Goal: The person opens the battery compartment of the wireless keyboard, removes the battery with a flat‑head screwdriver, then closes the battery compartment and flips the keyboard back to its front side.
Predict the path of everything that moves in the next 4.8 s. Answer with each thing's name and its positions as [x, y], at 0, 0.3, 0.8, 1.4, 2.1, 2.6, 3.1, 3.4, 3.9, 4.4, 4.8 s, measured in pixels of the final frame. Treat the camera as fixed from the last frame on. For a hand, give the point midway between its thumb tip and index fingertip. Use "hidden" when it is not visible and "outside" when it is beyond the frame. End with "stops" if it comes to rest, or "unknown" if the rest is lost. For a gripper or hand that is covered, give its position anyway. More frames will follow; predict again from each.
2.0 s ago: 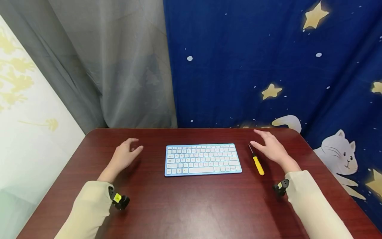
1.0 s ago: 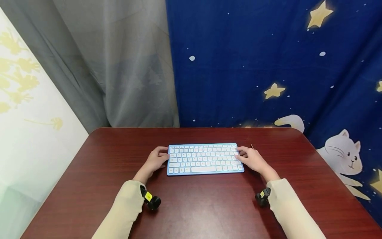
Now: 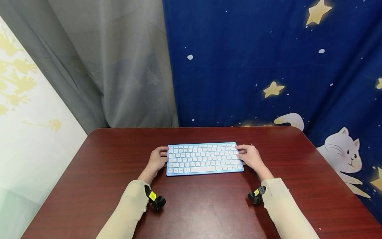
light blue wireless keyboard: [205, 159] [205, 159] [205, 157] [203, 155] [204, 151] [202, 150] [201, 147] [202, 146] [206, 145] [208, 144] [209, 137]
left hand: [165, 153] [165, 152] [164, 150] [162, 147] [162, 141] [161, 139] [159, 139] [159, 138] [161, 138] [164, 134] [169, 125]
right hand: [234, 152] [234, 151] [234, 150] [234, 147] [235, 145] [232, 145] [224, 150] [216, 153] [206, 159] [211, 153] [212, 148]

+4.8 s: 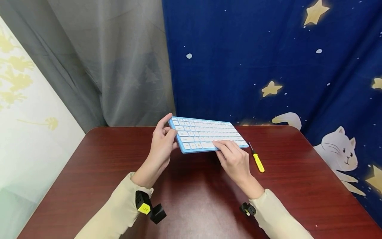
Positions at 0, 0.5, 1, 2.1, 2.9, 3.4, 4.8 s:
light blue wireless keyboard: [208, 134] [212, 129] [214, 125] [212, 121] [216, 121] [219, 120] [224, 120]
small light blue battery cover: hidden hidden hidden hidden [197, 98] [205, 91] [226, 84]
left hand: [169, 122] [175, 118] [181, 112] [187, 101] [192, 113] [192, 125] [185, 142]
right hand: [211, 145] [219, 138] [225, 135] [223, 134] [224, 132] [226, 132] [231, 129]

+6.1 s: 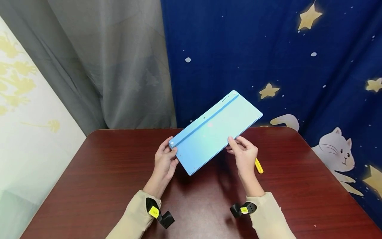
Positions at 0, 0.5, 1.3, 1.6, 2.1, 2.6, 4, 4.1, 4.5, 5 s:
light blue wireless keyboard: [214, 131] [207, 136] [205, 144] [201, 149] [200, 159] [198, 161] [198, 165] stops
small light blue battery cover: [224, 100] [222, 105] [223, 114] [222, 121] [223, 134] [220, 138] [219, 148] [219, 149] [217, 151] [217, 152]
left hand: [171, 143] [162, 142] [159, 145] [157, 146] [154, 151] [154, 150] [160, 153] [160, 154] stops
right hand: [227, 138] [233, 141] [249, 136] [244, 138] [238, 142] [231, 142] [228, 155] [228, 156] [227, 159] [226, 160]

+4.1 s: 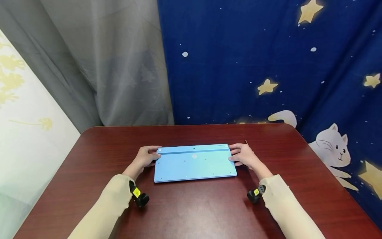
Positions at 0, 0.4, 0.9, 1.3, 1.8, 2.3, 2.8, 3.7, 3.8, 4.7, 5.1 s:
left hand: [157, 152] [157, 152] [158, 153] [167, 149] [191, 147] [205, 149] [213, 150] stops

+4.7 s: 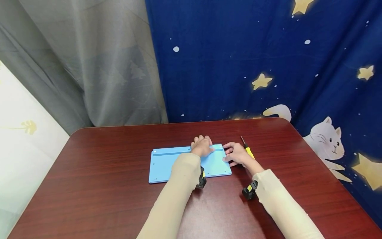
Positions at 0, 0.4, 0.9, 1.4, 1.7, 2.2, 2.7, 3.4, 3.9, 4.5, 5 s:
small light blue battery cover: [213, 147] [213, 147] [212, 146] [212, 146] [212, 146] [212, 147] [212, 146] [208, 142] [200, 143] stops
left hand: [209, 149] [209, 148] [209, 149] [209, 148] [209, 148] [209, 147] [209, 146] [202, 141] [192, 141] stops

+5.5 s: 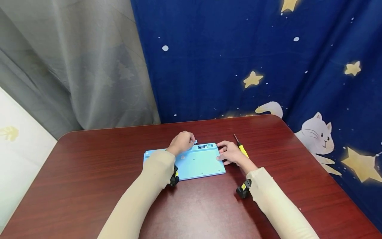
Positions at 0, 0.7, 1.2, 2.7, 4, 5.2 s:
yellow-handled screwdriver: [242, 149] [242, 149] [242, 149] [242, 149] [233, 145] [225, 145]
right hand: [213, 152] [213, 152] [214, 149] [239, 149] [232, 148] [224, 146]

